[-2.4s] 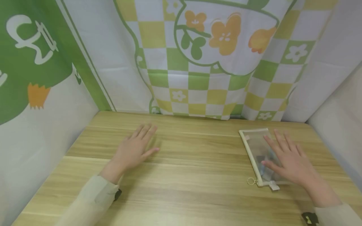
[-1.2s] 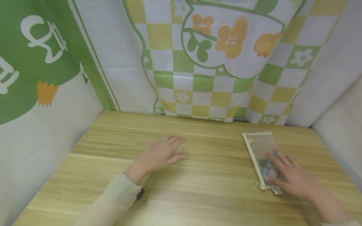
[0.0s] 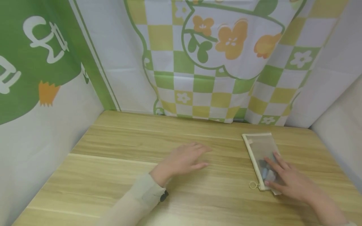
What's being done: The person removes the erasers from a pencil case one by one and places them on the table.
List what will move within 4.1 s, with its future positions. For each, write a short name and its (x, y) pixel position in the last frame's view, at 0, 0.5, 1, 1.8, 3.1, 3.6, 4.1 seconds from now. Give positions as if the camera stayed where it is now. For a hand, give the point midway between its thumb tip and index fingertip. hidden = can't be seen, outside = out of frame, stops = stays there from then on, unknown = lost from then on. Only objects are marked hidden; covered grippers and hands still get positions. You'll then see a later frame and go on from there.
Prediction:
left hand: (204, 155) (214, 163) (225, 167) (238, 177) (240, 180) (241, 177) (242, 175)

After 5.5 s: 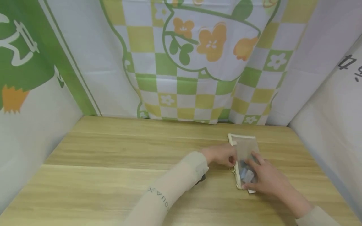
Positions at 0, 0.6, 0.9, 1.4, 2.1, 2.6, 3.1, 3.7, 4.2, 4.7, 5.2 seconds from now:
translucent mesh zipper pencil case: (247, 163) (246, 163) (247, 163) (246, 161) (247, 161) (246, 163) (244, 165) (243, 167) (242, 168) stops
left hand: (226, 164) (224, 155) (224, 154) (225, 152) (222, 149) (222, 148) (219, 148) (216, 139) (213, 135) (210, 133) (212, 137)
right hand: (236, 171) (236, 171) (236, 171) (237, 170) (237, 171) (236, 173) (235, 176) (236, 179) stops

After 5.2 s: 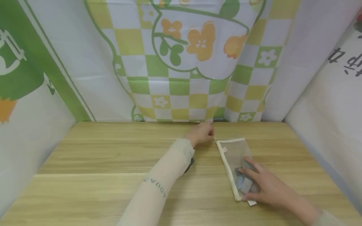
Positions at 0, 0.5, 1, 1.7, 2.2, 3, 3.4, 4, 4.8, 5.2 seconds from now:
translucent mesh zipper pencil case: (238, 169) (238, 168) (239, 167) (241, 164) (244, 164) (247, 164) (245, 163) (246, 161) (244, 161) (242, 162)
left hand: (208, 136) (203, 152) (210, 172) (225, 170) (218, 169) (223, 167) (225, 168) (222, 167) (217, 167) (218, 168)
right hand: (233, 180) (232, 177) (234, 189) (245, 172) (254, 167) (262, 162) (243, 153) (245, 151) (245, 157) (244, 158)

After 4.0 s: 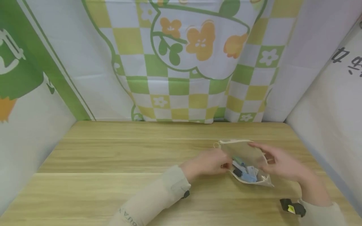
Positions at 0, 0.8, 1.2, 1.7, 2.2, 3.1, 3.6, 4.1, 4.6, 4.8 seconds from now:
small blue eraser: (249, 178) (249, 178) (249, 178) (249, 178) (249, 178) (250, 182) (249, 185) (249, 186) (251, 189) (248, 187)
left hand: (221, 168) (217, 169) (217, 169) (228, 170) (236, 173) (238, 178) (236, 180) (234, 183) stops
right hand: (245, 153) (244, 158) (243, 160) stops

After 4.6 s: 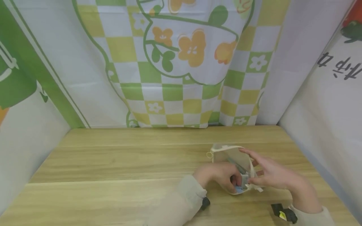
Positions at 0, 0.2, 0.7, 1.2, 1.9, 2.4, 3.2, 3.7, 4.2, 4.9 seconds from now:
small blue eraser: (239, 189) (238, 188) (236, 186) (233, 182) (225, 180) (219, 175) (205, 173) (199, 172) (193, 169) (177, 165)
left hand: (230, 187) (230, 187) (228, 185) (225, 180) (218, 178) (212, 175) (200, 174) (194, 173) (188, 170) (174, 167)

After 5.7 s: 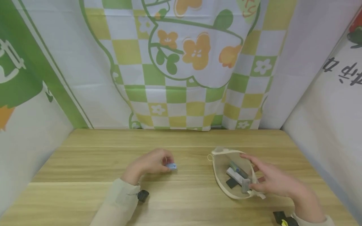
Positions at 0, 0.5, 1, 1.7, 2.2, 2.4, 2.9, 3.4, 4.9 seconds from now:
left hand: (167, 167) (167, 167) (166, 168) (166, 168) (166, 167) (166, 168) (169, 163) (181, 160) (225, 172)

